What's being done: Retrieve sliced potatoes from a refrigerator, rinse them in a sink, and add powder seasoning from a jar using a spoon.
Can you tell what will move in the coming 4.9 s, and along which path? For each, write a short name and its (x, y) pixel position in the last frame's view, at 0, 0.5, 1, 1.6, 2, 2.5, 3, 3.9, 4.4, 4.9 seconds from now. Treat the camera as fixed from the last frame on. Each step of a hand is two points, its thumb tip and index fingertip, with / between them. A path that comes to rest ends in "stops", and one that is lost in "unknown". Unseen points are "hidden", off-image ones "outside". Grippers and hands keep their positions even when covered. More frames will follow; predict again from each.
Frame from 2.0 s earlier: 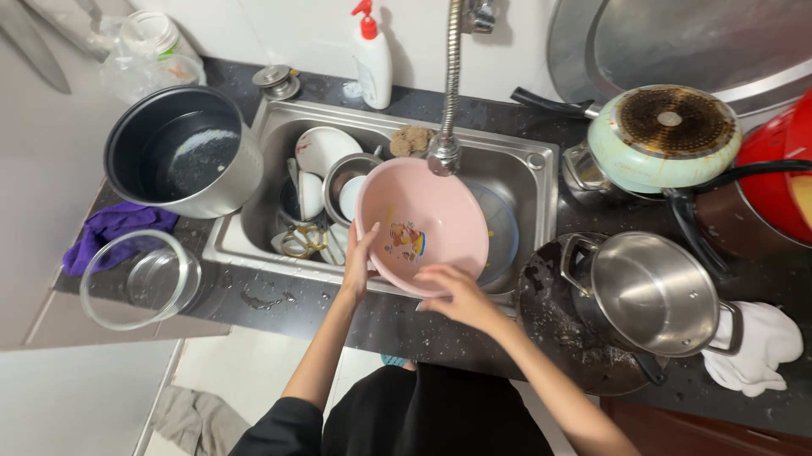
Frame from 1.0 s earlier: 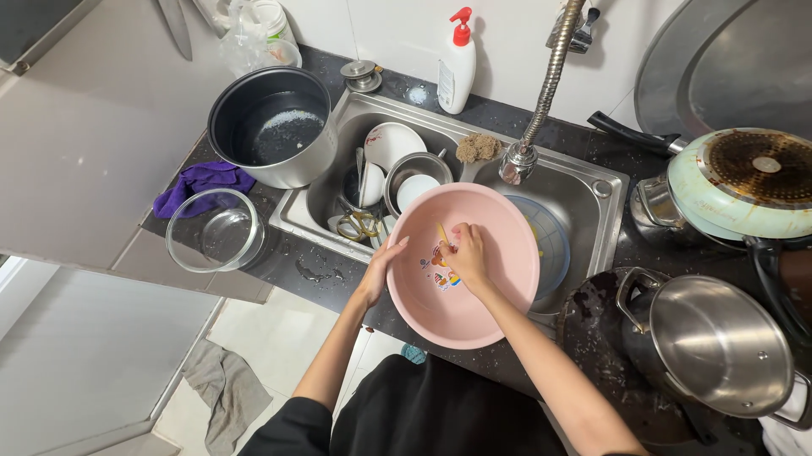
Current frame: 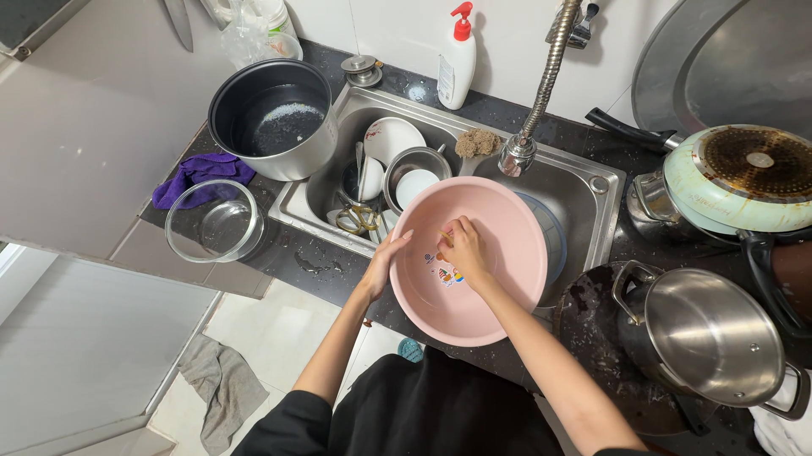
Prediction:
pink plastic basin: (468, 261) (422, 228) (400, 200) (412, 201) (421, 190) (421, 190) hidden hidden hidden hidden
stray potato strip: (448, 236) (532, 240) hidden hidden hidden hidden hidden hidden hidden hidden
left hand: (406, 237)/(410, 223) (364, 223)/(367, 215) (349, 216)/(369, 217) (362, 213)/(348, 216) (444, 199)/(440, 195) outside unknown
right hand: (442, 241)/(448, 232) (548, 235)/(551, 220) (508, 238)/(502, 231) (502, 252)/(497, 249) (597, 240)/(581, 237) outside unknown

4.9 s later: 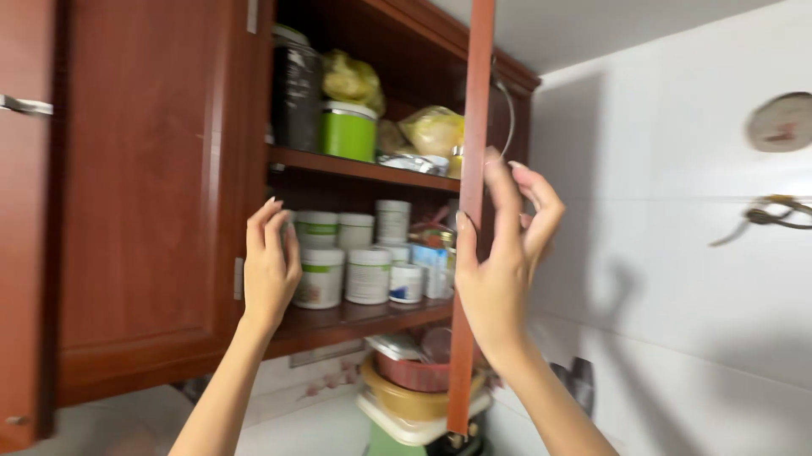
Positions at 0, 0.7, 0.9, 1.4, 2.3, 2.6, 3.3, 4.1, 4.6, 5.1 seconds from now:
wooden cabinet door: (473, 215) (495, 232) stops
white jar with green stripe and grain picture: (318, 279) (318, 279) (318, 279) (318, 279) (378, 270) (421, 304) outside outside outside outside
white screw lid: (320, 255) (320, 255) (320, 255) (320, 255) (389, 242) (434, 270) (485, 424) outside outside outside
left hand: (291, 229)/(286, 215) (385, 282)/(383, 276) (373, 300)/(368, 296) (353, 310)/(337, 297) (402, 319)/(401, 320) (407, 338)/(380, 306) outside/(439, 446) outside outside outside
right hand: (456, 220)/(488, 171) (448, 291)/(469, 307) (448, 296)/(453, 292) (376, 294)/(382, 277) (398, 272)/(397, 257) (459, 316)/(444, 297) outside/(476, 395) outside outside outside

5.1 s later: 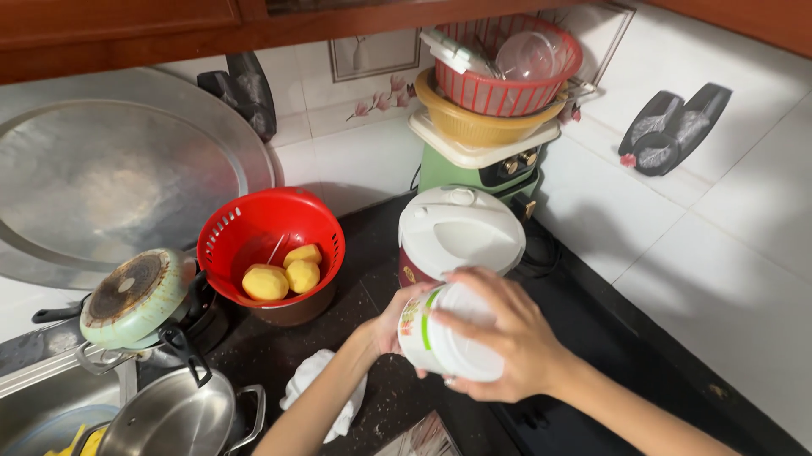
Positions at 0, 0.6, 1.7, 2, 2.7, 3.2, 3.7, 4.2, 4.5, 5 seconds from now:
white jar with green stripe and grain picture: (429, 331) (424, 203) outside outside stops
white screw lid: (467, 332) (452, 169) outside outside stops
white jar with green stripe and printed text: outside outside outside outside outside (463, 211) (458, 349) (456, 378) (458, 384) (459, 370)
white screw lid: outside outside outside outside outside (513, 192) (502, 331) (505, 390) (540, 354) (530, 374)
left hand: (427, 278)/(465, 311) (370, 200)/(411, 193) outside outside (353, 8)/outside (414, 196)/(432, 173) (433, 308)/(480, 313) (432, 322)/(474, 345) (432, 329)/(471, 354) (432, 320)/(472, 340)
right hand: (457, 376)/(438, 308) (475, 195)/(511, 147) outside outside outside (493, 197)/(514, 145) (488, 358)/(496, 286) (527, 432)/(460, 357) (545, 379)/(511, 363) (536, 424)/(506, 344)

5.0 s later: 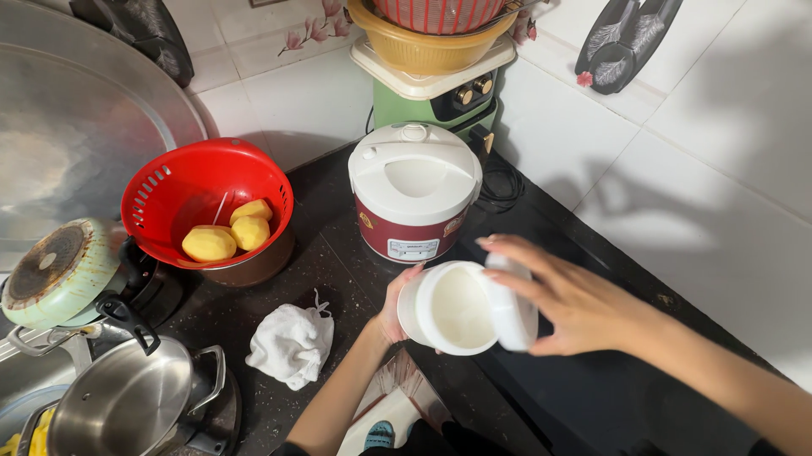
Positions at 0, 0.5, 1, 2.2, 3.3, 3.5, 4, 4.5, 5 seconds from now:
white jar with green stripe and printed text: (447, 308) (438, 315) (463, 259) outside outside stops
white screw lid: (510, 301) (479, 313) (494, 234) outside outside stops
left hand: (417, 264)/(458, 279) (429, 266)/(474, 297) (415, 252)/(440, 243) outside outside outside outside outside outside
right hand: (518, 347)/(486, 276) (507, 352)/(443, 299) (479, 214)/(475, 199) outside outside outside outside outside outside

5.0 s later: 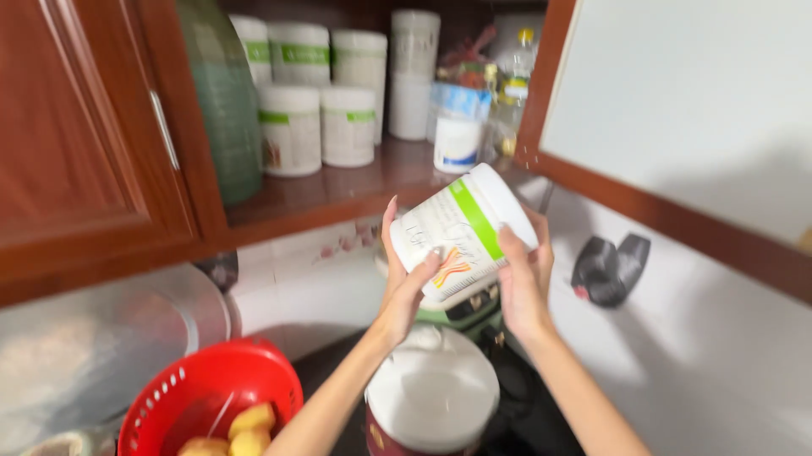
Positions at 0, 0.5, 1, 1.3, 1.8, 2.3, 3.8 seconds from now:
white jar with green stripe and orange figure: (457, 241) (489, 361) outside outside outside outside (339, 167)
white screw lid with handwriting: (502, 208) (527, 325) outside outside outside outside (353, 132)
left hand: (443, 262)/(401, 204) (427, 335)/(470, 319) (457, 375)/(508, 419) (448, 444)/outside (448, 444)/outside outside (369, 201)/(363, 207)
right hand: (508, 231)/(516, 204) (501, 347)/(521, 284) outside/(510, 454) outside outside outside (354, 161)/(390, 134)

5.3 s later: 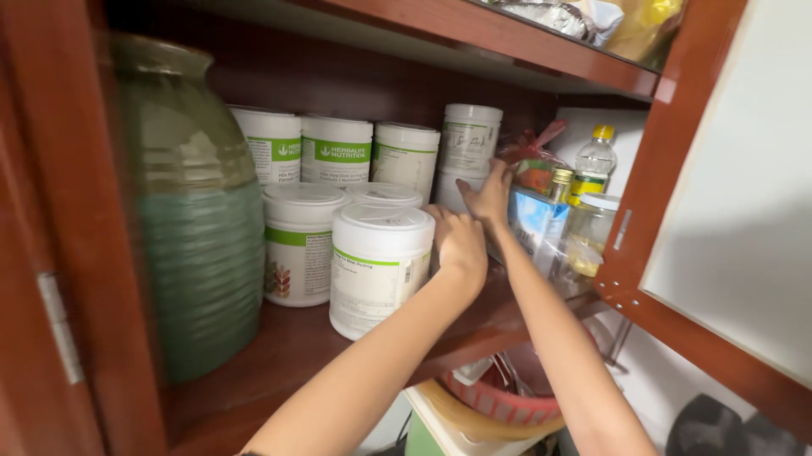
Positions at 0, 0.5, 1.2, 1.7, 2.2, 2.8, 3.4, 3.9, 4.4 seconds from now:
white jar with green stripe and handwritten label: (468, 141) (468, 141) (503, 146) (669, 238) hidden hidden outside hidden outside
white screw lid with handwriting: (473, 113) (473, 113) (505, 108) (660, 174) hidden hidden hidden hidden hidden
left hand: (464, 238)/(454, 222) (480, 226)/(467, 204) (488, 220)/(476, 204) (549, 290)/(532, 207) outside outside outside outside outside
right hand: (459, 181)/(491, 156) (452, 164)/(512, 133) (474, 162)/(523, 149) (574, 248)/(572, 236) outside/(739, 446) outside unknown

